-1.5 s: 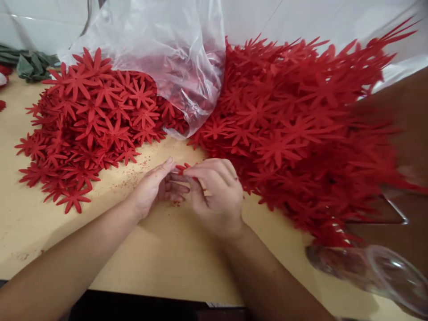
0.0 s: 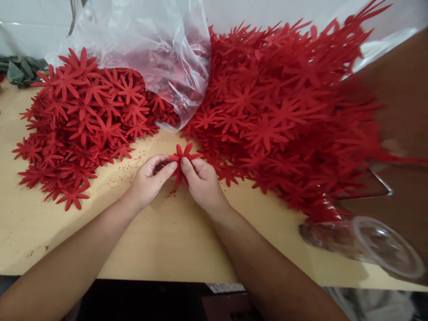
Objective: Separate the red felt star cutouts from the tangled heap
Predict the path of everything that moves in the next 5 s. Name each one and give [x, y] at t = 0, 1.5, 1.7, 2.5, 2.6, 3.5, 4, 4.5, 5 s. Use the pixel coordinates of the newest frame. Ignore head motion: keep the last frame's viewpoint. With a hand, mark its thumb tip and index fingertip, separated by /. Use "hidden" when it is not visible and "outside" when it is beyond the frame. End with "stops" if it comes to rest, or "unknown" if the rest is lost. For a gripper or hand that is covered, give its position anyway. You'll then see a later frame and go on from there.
stack of red felt stars: [182, 161] [155, 158] [158, 163] [163, 163] [163, 162] [160, 157] [161, 161] [172, 161] [160, 154]
red felt star cutout: hidden [186, 158] [188, 160] [179, 162] [178, 160] [418, 75] hidden hidden hidden
left hand: [180, 164]/[177, 162] [158, 158]/[157, 154] [160, 165]/[156, 157] [173, 161]/[164, 162] [169, 158]/[160, 159] [170, 157]/[158, 154] [170, 158]/[160, 155] [179, 159]/[176, 156] [164, 155]/[159, 154]
right hand: [179, 158]/[183, 175] [185, 153]/[188, 172] [184, 154]/[187, 170] [174, 166]/[175, 164] [178, 165]/[180, 163] [357, 106]/[415, 67] [166, 160]/[164, 160] [176, 157]/[192, 172] [183, 157]/[190, 165]

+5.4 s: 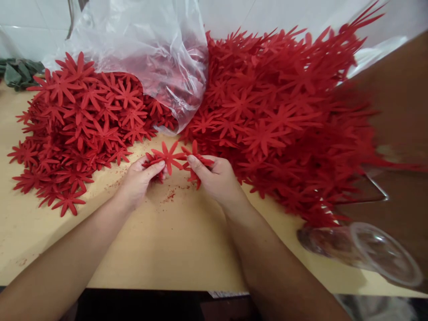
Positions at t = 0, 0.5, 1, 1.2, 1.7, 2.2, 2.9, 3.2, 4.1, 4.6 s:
stack of red felt stars: [161, 161] [168, 166] [175, 165] [174, 166] [165, 166] [173, 175] [171, 167] [174, 166] [168, 166] [168, 169]
red felt star cutout: [195, 161] [208, 163] hidden hidden hidden hidden hidden hidden hidden hidden
left hand: [169, 164]/[164, 162] [173, 167]/[168, 167] [178, 171]/[172, 166] [177, 170]/[171, 164] [170, 167]/[165, 166] [181, 173]/[175, 171] [176, 169]/[171, 167] [177, 168]/[172, 168] [173, 166]/[168, 163] [172, 160]/[170, 168]
right hand: [187, 157]/[187, 172] [192, 155]/[191, 168] [188, 164]/[178, 166] [184, 164]/[183, 164] [200, 149]/[197, 169] [173, 170]/[179, 189] [176, 170]/[171, 169] [179, 165]/[179, 170] [195, 156]/[202, 148] [192, 155]/[190, 171]

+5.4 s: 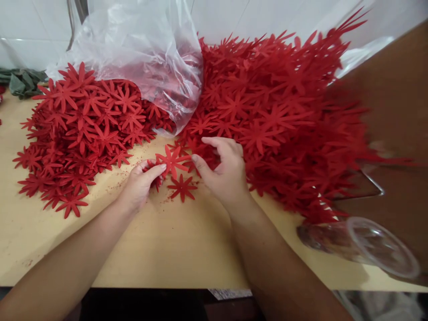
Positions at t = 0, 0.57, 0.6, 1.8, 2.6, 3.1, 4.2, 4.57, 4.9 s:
stack of red felt stars: [166, 165] [164, 167] [164, 167] [164, 169] [160, 165] [160, 168] [169, 159] [166, 160] [173, 159]
left hand: [168, 166]/[161, 166] [179, 169]/[170, 168] [179, 169]/[171, 167] [179, 172]/[172, 168] [169, 161]/[161, 166] [177, 166]/[172, 166] [181, 154]/[177, 155] [171, 155]/[170, 152] [182, 163]/[178, 159]
right hand: [194, 156]/[201, 144] [189, 156]/[191, 173] [190, 155]/[193, 174] [185, 159]/[183, 168] [190, 158]/[191, 149] [190, 155]/[195, 175] [196, 156]/[193, 153] [173, 175]/[172, 184] [175, 168]/[181, 160]

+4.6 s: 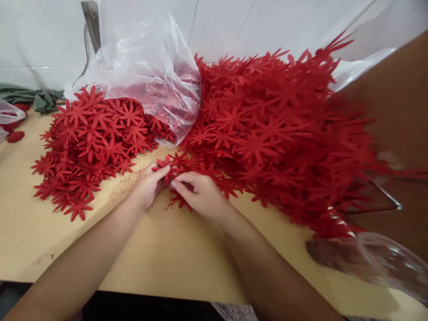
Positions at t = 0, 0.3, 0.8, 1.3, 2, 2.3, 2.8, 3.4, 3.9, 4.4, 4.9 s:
stack of red felt stars: [166, 169] [172, 168] [178, 169] [170, 175] [174, 167] [160, 164] [181, 176] [163, 174] [173, 169] stops
left hand: [171, 165]/[170, 162] [180, 172]/[177, 168] [180, 168]/[176, 177] [179, 178]/[179, 169] [170, 166]/[172, 169] [163, 161]/[161, 168] [184, 178]/[185, 178] [174, 171]/[171, 177] [175, 174]/[172, 181] [177, 170]/[177, 178] [177, 170]/[175, 169]
right hand: [173, 184]/[172, 192] [174, 177]/[180, 170] [183, 169]/[185, 167] [198, 157]/[201, 167] [179, 172]/[182, 178] [199, 159]/[201, 171] [183, 169]/[179, 182] [202, 159]/[209, 173] [183, 172]/[182, 162] [192, 163]/[196, 171] [175, 176]/[178, 184]

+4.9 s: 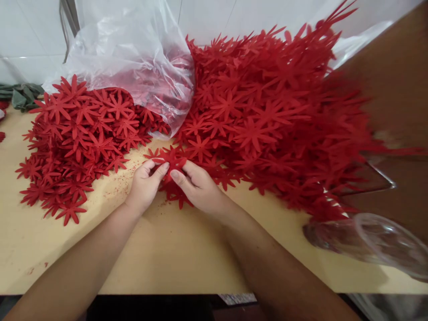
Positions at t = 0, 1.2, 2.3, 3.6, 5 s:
stack of red felt stars: [170, 166] [170, 167] [174, 164] [177, 163] [162, 161]
left hand: [171, 165]/[170, 163] [178, 169]/[175, 170] [181, 175]/[181, 173] [180, 172]/[181, 172] [164, 159]/[160, 163]
right hand: [170, 171]/[174, 179] [191, 152]/[201, 172] [183, 160]/[190, 171] [182, 161]/[182, 165] [197, 152]/[214, 170]

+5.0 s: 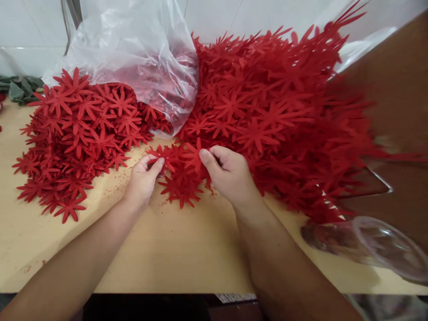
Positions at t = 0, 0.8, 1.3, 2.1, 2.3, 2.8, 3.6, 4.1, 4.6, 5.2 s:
stack of red felt stars: [164, 160] [178, 166] [165, 162] [164, 164] [161, 160] [158, 159] [166, 158] [164, 158] [162, 152] [149, 151]
bunch of loose red felt stars: [182, 183] [182, 183] [182, 183] [175, 173] [173, 169] [346, 60] hidden hidden hidden hidden
left hand: [166, 158]/[162, 162] [182, 167]/[178, 169] [177, 163]/[175, 161] [174, 165]/[174, 166] [175, 162]/[171, 162] [169, 159]/[162, 162] [173, 158]/[167, 160] [166, 157]/[163, 163] [162, 152]/[158, 156] [151, 146]/[146, 152]
right hand: [201, 152]/[217, 170] [185, 161]/[195, 178] [208, 149]/[213, 141] [172, 181]/[174, 158] [174, 174]/[165, 166] [309, 79]/[307, 76] [324, 70]/[361, 29] [165, 191]/[168, 176] [193, 212]/[191, 180] [187, 163]/[181, 159]

